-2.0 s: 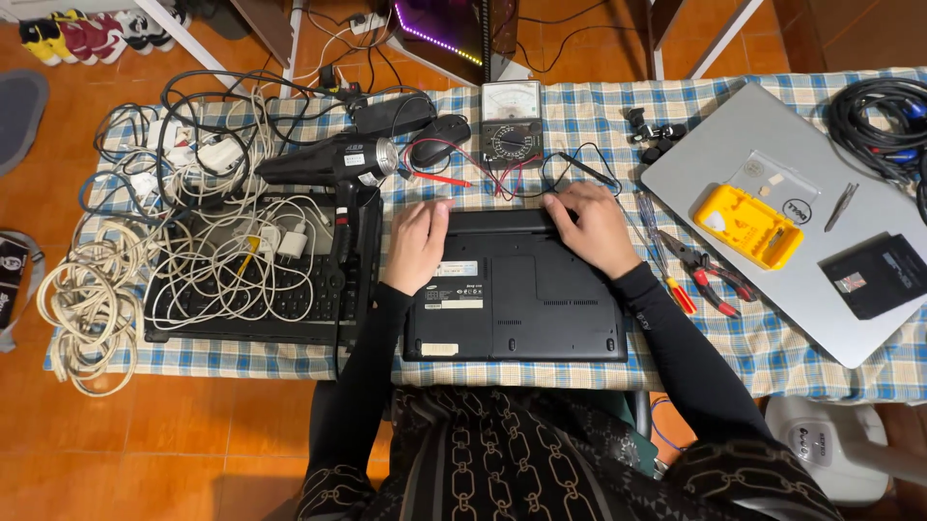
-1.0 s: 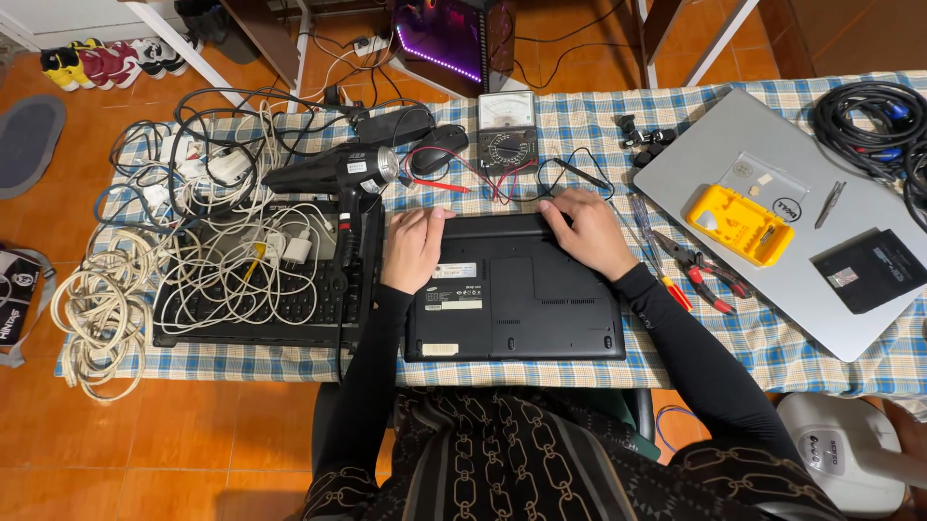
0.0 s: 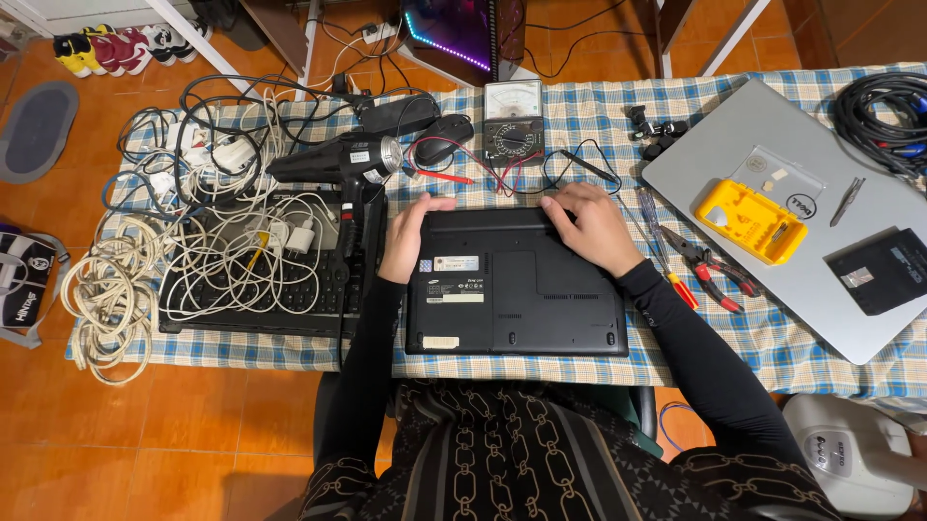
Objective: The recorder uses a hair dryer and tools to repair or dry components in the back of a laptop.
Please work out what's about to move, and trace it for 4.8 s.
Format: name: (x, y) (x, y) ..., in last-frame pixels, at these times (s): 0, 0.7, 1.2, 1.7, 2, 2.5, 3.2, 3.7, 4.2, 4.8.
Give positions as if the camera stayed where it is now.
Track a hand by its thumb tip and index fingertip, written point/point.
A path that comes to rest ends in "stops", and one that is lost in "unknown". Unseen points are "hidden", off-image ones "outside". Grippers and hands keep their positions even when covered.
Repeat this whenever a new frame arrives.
black hair dryer: (345, 161) (345, 161) (345, 161) (345, 161) (345, 161) (337, 152) (528, 254) (721, 284) (723, 291) (686, 272)
left hand: (420, 194)/(452, 203) (453, 245)/(445, 211) (434, 283)/(413, 248) (430, 291)/(421, 245) (396, 250)/(373, 221) (369, 193)/(340, 192) (514, 318)/(485, 288) (462, 294)/(441, 261) (442, 281)/(424, 253) (429, 279)/(421, 245)
right hand: (546, 203)/(551, 208) (543, 208)/(547, 207) (576, 275)/(583, 236) (591, 280)/(595, 243) (605, 270)/(605, 241) (600, 268)/(597, 246) (519, 330)/(523, 289) (668, 314)/(659, 313) (664, 341)/(658, 307) (639, 315)/(636, 304)

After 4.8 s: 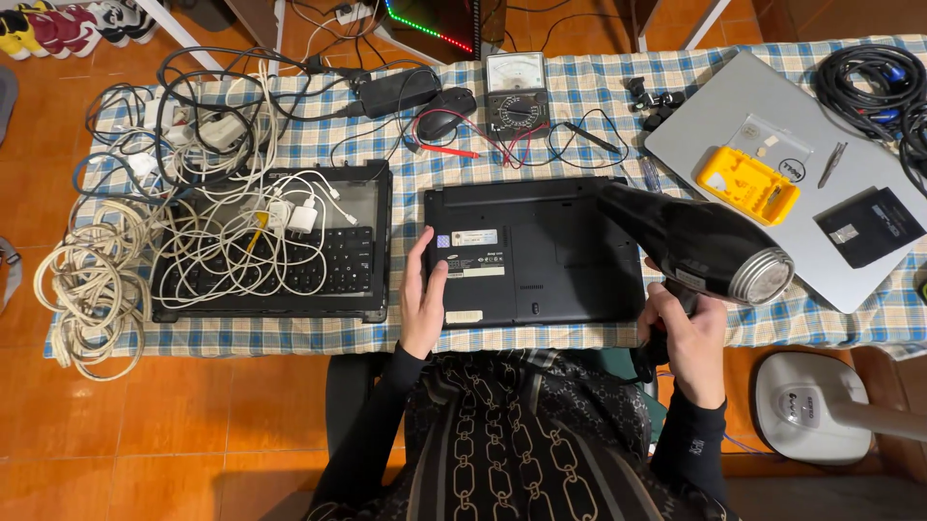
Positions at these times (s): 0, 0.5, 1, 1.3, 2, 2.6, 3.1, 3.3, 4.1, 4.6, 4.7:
black hair dryer: (701, 243) (706, 221) (658, 230) (604, 224) (531, 213) (526, 220) (522, 219) (502, 221) (613, 265) (711, 251) (721, 267)
left hand: (440, 264)/(429, 230) (437, 261)/(425, 228) (436, 265)/(426, 231) (434, 265)/(425, 234) (439, 275)/(436, 247) (440, 276)/(435, 247) (434, 276)/(430, 245) (427, 275)/(429, 243) (416, 279)/(417, 243) stops
right hand: (655, 288)/(648, 279) (668, 269)/(662, 258) (627, 281)/(629, 302) (584, 279)/(585, 304) (527, 270)/(536, 295) (520, 274)/(519, 274) (515, 274)/(524, 305) (499, 277)/(505, 299) (587, 317)/(583, 331) (676, 305)/(676, 312) (692, 323)/(689, 324)

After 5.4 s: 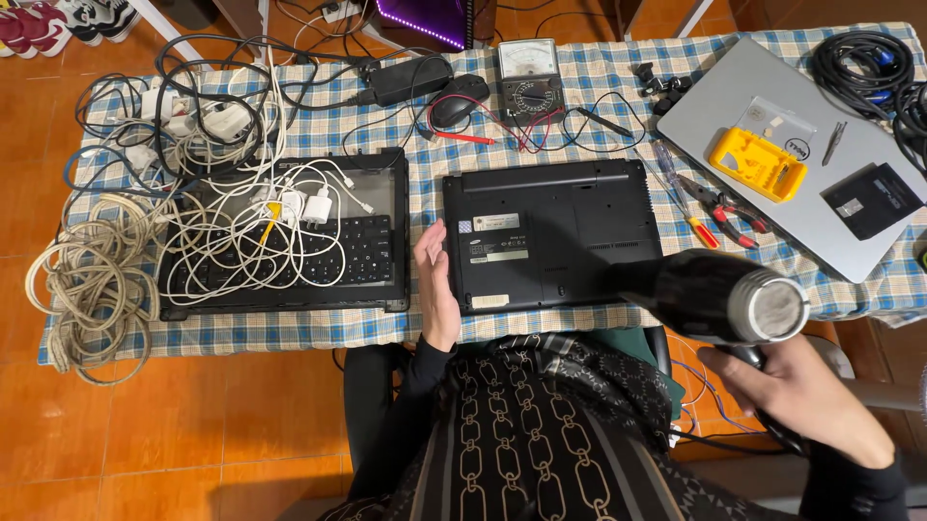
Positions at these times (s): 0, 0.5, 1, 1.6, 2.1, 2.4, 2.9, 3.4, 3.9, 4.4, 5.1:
black hair dryer: (716, 297) (615, 307) (550, 277) (525, 159) (374, 82) (332, 110) (341, 125) stops
left hand: (440, 254)/(436, 223) (428, 256)/(436, 221) (406, 262)/(421, 225) (402, 273)/(402, 235) (388, 261)/(356, 222) (393, 255)/(359, 220) (391, 257)/(371, 217) (405, 227)/(403, 202) (511, 166)/(504, 149) (511, 182)/(504, 162) (495, 191)/(484, 171)
right hand: (711, 357)/(712, 336) (632, 366)/(617, 348) (555, 338)/(546, 326) (507, 224)/(497, 220) (375, 115)/(366, 131) (334, 126)/(328, 148) (370, 144)/(382, 161) (587, 143)/(582, 152) (587, 159)/(587, 159) (596, 155)/(590, 162) (591, 162)/(592, 161)

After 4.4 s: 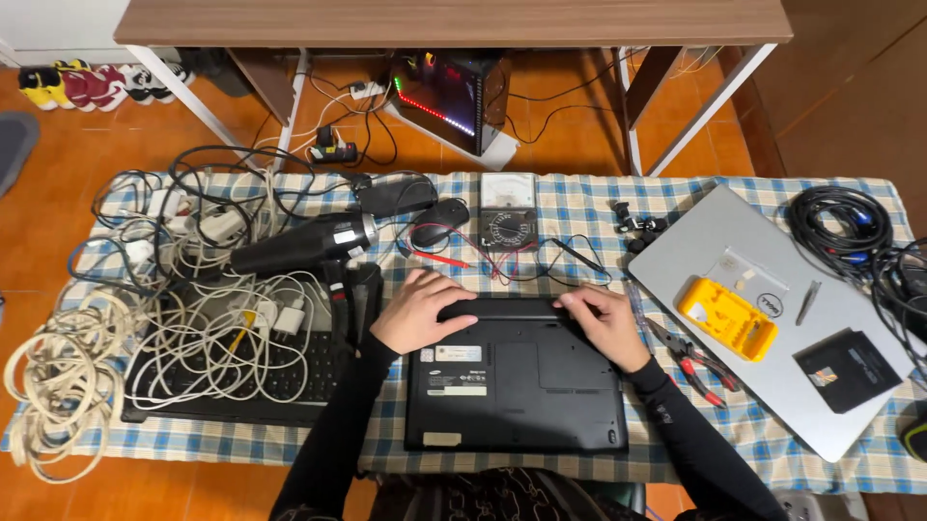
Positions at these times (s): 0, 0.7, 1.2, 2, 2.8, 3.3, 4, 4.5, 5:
left hand: (472, 320)/(470, 296) (456, 328)/(450, 302) (455, 324)/(448, 302) (439, 306)/(455, 301) (438, 302)/(454, 300) (431, 302)/(453, 297) stops
right hand: (566, 296)/(561, 299) (558, 304)/(562, 300) (557, 311)/(560, 306) (577, 289)/(582, 289) (569, 294)/(576, 294) (567, 294)/(575, 294) (567, 298)/(572, 293) (561, 306)/(561, 300) (562, 304)/(563, 299)

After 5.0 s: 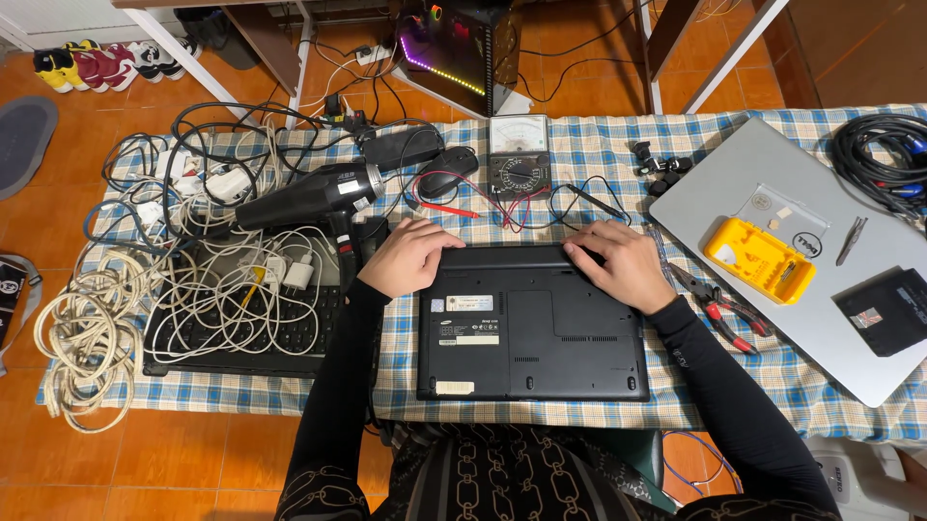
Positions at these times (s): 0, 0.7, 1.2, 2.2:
left hand: (435, 249)/(457, 246) (435, 250)/(457, 246) (435, 250)/(457, 245) (412, 220)/(414, 220)
right hand: (569, 247)/(571, 243) (570, 247)/(569, 240) (569, 246)/(568, 241) (604, 245)/(596, 230)

